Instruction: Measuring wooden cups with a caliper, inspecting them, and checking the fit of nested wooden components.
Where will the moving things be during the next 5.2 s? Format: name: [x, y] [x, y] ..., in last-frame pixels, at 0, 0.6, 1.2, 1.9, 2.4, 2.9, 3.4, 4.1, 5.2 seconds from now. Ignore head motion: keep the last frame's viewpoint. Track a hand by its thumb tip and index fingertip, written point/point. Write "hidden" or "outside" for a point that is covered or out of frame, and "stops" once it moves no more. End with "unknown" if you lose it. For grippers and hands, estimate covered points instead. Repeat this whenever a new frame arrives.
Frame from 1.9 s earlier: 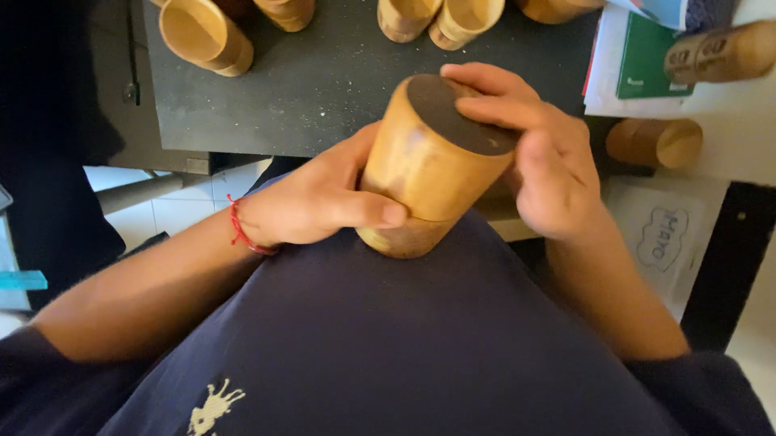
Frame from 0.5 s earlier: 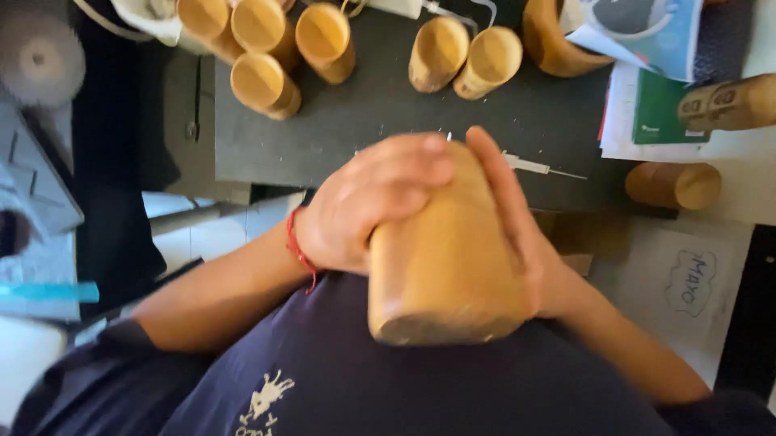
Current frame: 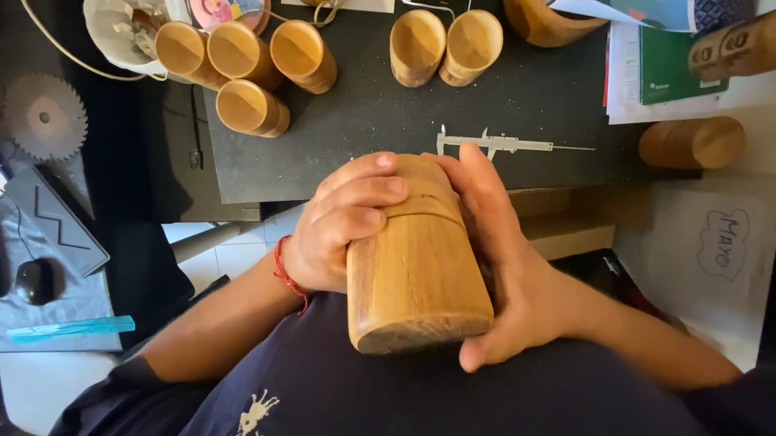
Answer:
wooden cup with dark base: [418, 285] [440, 274] [471, 234] [453, 201] [437, 141] [386, 144] [373, 245] [340, 192] [418, 205]
short wooden cup with knot mark: [420, 188] [418, 184] [377, 213] [367, 222] [370, 183] [386, 166] [407, 142] [423, 144] [408, 128]
left hand: [400, 255]/[375, 225] [420, 281]/[395, 208] [390, 260]/[441, 167] [371, 219]/[462, 155] [404, 240]/[405, 82] [350, 181]/[365, 61] [356, 306]/[354, 105] [300, 224]/[353, 90] [428, 258]/[387, 126]
right hand: [473, 369]/[472, 153] [489, 339]/[477, 146] [517, 231]/[429, 147] [511, 206]/[401, 158] [499, 143]/[402, 156] [410, 174]/[463, 68] [372, 307]/[484, 125] [465, 243]/[509, 74] [440, 261]/[490, 98]

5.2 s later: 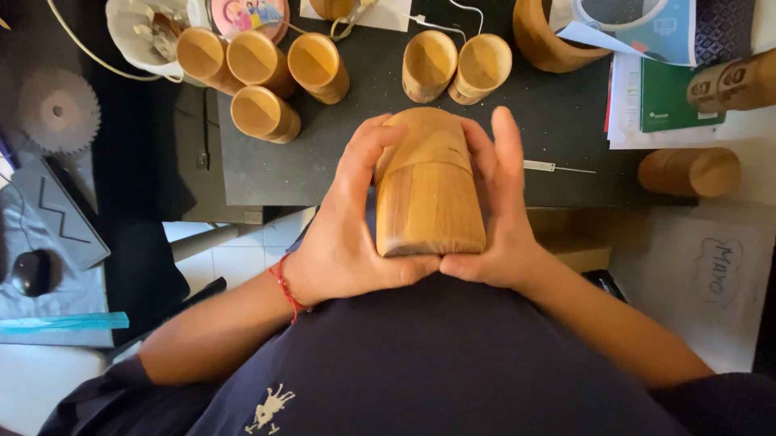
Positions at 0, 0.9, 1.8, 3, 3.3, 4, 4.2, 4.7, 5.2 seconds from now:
wooden cup with dark base: [429, 211] [431, 278] [441, 258] [438, 260] [439, 256] [443, 236] [430, 234] [444, 199] [429, 190]
short wooden cup with knot mark: [424, 137] [421, 204] [431, 188] [437, 213] [444, 205] [435, 187] [426, 186] [392, 202] [384, 198]
left hand: [437, 262]/[405, 133] [439, 304]/[421, 198] [444, 281]/[431, 163] [438, 308]/[407, 280] [434, 301]/[421, 259] [420, 269]/[428, 273] [415, 301]/[432, 184] [434, 258]/[429, 147] [427, 243]/[429, 156]
right hand: [448, 266]/[502, 113] [547, 205]/[500, 151] [549, 153]/[473, 151] [417, 294]/[472, 159] [422, 289]/[475, 157] [433, 281]/[491, 148] [445, 251]/[438, 149] [470, 196]/[426, 158] [421, 237]/[429, 140]

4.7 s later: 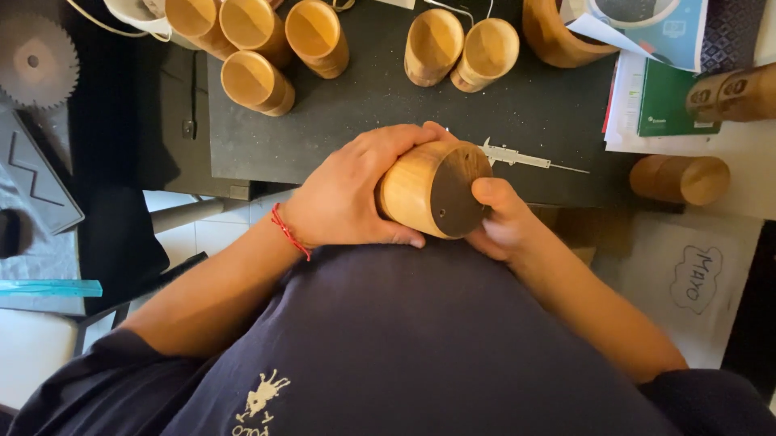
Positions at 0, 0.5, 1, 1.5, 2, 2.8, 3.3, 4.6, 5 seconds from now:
wooden cup with dark base: [439, 189] [425, 179] [517, 230] [511, 231] [524, 226] [460, 169] [438, 167] [456, 194] [469, 187]
short wooden cup with knot mark: [388, 188] [381, 187] [375, 173] [385, 80] [385, 61] [373, 57] stops
left hand: [425, 249]/[428, 134] [418, 233]/[427, 144] [370, 218]/[399, 132] [374, 108]/[389, 49] [374, 76]/[385, 30] [449, 216]/[470, 128] [439, 208]/[443, 122] [440, 182]/[453, 158] [451, 188]/[462, 141]
right hand: [466, 188]/[424, 146] [412, 227]/[428, 127] [564, 209]/[488, 187] [530, 209]/[502, 193] [549, 222]/[531, 200] [474, 167]/[468, 149] [468, 179]/[469, 149] [484, 204]/[459, 150] [488, 204]/[475, 136]

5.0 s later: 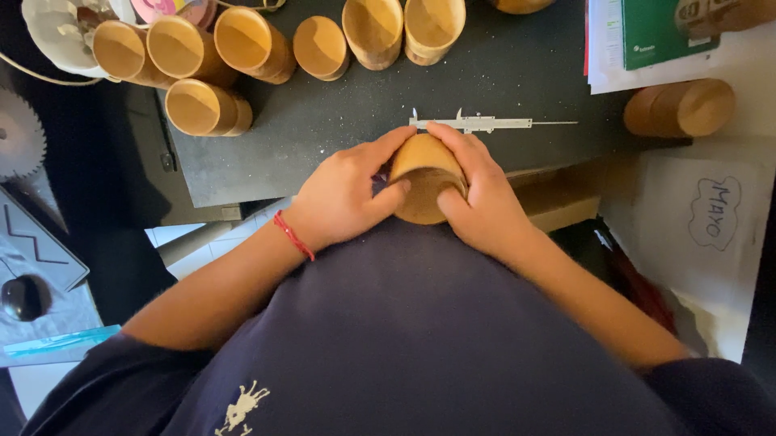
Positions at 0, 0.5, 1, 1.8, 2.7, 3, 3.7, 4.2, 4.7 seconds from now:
wooden cup with dark base: [427, 179] [445, 137] [558, 40] stops
light wooden cup with drilled base: [698, 108] [698, 108] [698, 108] [704, 107] [263, 259] [294, 288] [117, 386] outside outside
metal vernier caliper: [475, 124] [475, 124] [475, 124] [475, 124] [476, 127] [466, 125] [477, 126] [345, 174] [246, 382]
left hand: [406, 185]/[411, 131] [388, 168]/[385, 132] [299, 203]/[294, 180] [287, 212]/[288, 188] [235, 286]/[269, 210] [276, 336]/[293, 210] [151, 434]/[127, 300] outside/[47, 390] outside
right hand: [451, 193]/[424, 122] [468, 140]/[474, 144] [572, 58]/[562, 56] [665, 106]/outside [495, 144]/[498, 114] [490, 137]/[493, 120] [498, 154]/[493, 130] [352, 244]/[344, 227] [215, 408]/[192, 434]

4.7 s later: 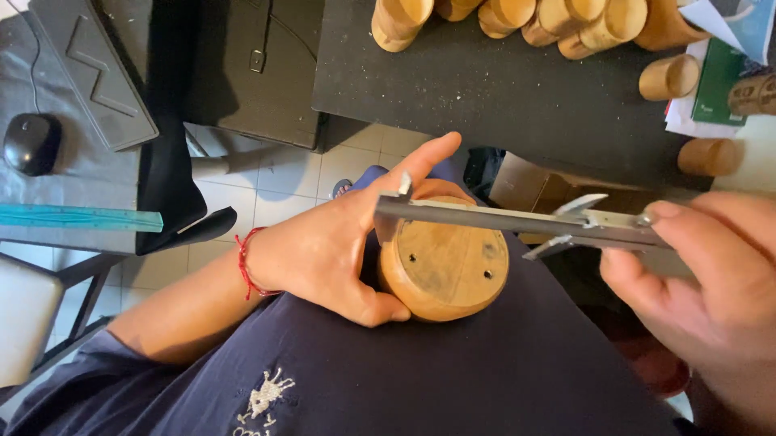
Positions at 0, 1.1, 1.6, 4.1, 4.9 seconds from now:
light wooden cup with drilled base: [444, 257] [451, 251] [446, 249] [440, 233] [515, 96]
metal vernier caliper: [570, 226] [511, 240] [509, 233] [511, 193] [731, 154]
left hand: [407, 314]/[454, 137] [381, 194]/[459, 180] [379, 193]/[455, 176] [401, 159]/[457, 167] [514, 135]/[533, 62]
right hand: [626, 215]/[670, 211] [562, 242]/[576, 228] [561, 231]/[573, 216] [571, 190]/[587, 177] [726, 199]/[757, 188]

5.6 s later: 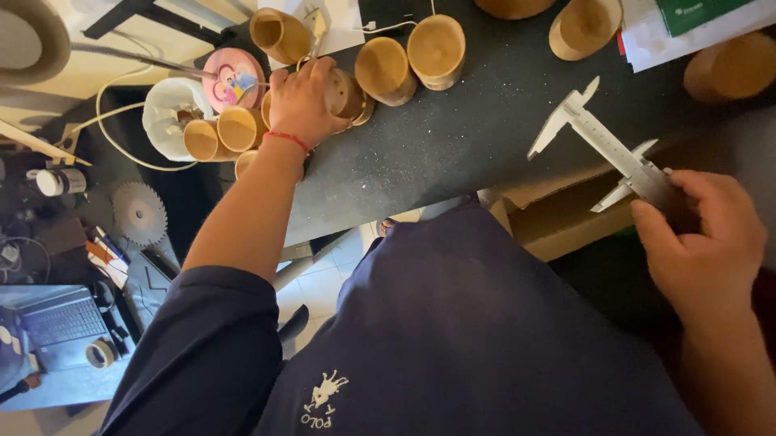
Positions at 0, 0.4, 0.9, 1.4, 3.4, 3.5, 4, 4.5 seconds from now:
light wooden cup with drilled base: [341, 94] [333, 156] [341, 246] [337, 99] [345, 85] stops
short orange-brown wooden cup: [729, 69] [729, 69] [729, 69] [729, 69] hidden [555, 96] [210, 345] outside
metal vernier caliper: [621, 157] [628, 150] [596, 150] [661, 163] hidden hidden [275, 312] outside
left hand: [351, 123]/[332, 68] [345, 175]/[329, 132] [337, 283]/[353, 227] [344, 127]/[328, 65] [324, 268]/[310, 249] [334, 276]/[311, 241] [196, 407]/[179, 327] outside/[154, 405]
right hand: [640, 204]/[668, 179] [647, 200]/[674, 175] [623, 195]/[644, 163] [657, 219]/[666, 203] [609, 96]/[613, 79] [577, 117]/[584, 100] [277, 336]/[275, 333] outside

